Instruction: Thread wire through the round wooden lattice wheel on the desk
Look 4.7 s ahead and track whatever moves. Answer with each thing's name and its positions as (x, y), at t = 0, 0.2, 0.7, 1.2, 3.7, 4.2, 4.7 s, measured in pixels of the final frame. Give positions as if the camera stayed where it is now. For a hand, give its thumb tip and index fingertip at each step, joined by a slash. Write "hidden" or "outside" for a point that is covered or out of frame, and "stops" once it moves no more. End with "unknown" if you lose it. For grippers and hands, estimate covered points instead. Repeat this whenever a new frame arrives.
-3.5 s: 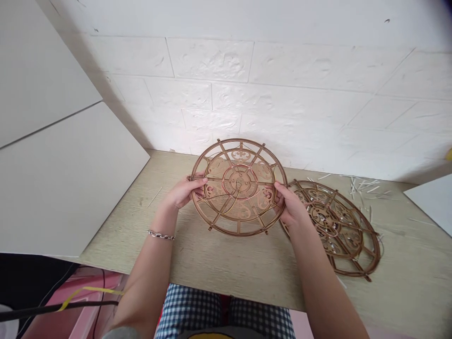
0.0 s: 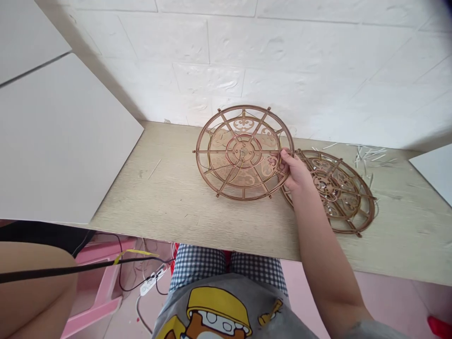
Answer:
round brown lattice wheel: (244, 153) (240, 156) (239, 155) (244, 152) (228, 156) (229, 160) (230, 160)
right hand: (277, 151)/(282, 152) (276, 152)/(281, 152) (277, 152)/(282, 151) (282, 151)/(286, 150) (224, 187)/(225, 188) (213, 190)/(215, 194) (215, 192)/(214, 195)

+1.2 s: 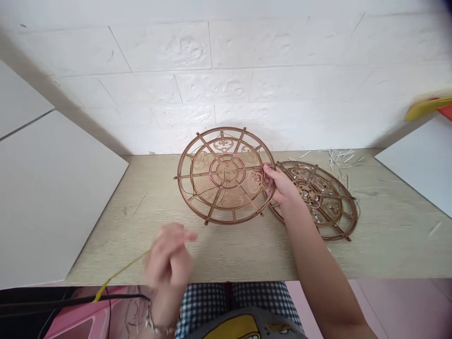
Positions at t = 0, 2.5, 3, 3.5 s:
round brown lattice wheel: (227, 173) (209, 182) (213, 184) (214, 184)
right hand: (261, 167)/(265, 166) (209, 213)/(211, 213) (200, 218)/(204, 220) (202, 219)/(203, 221)

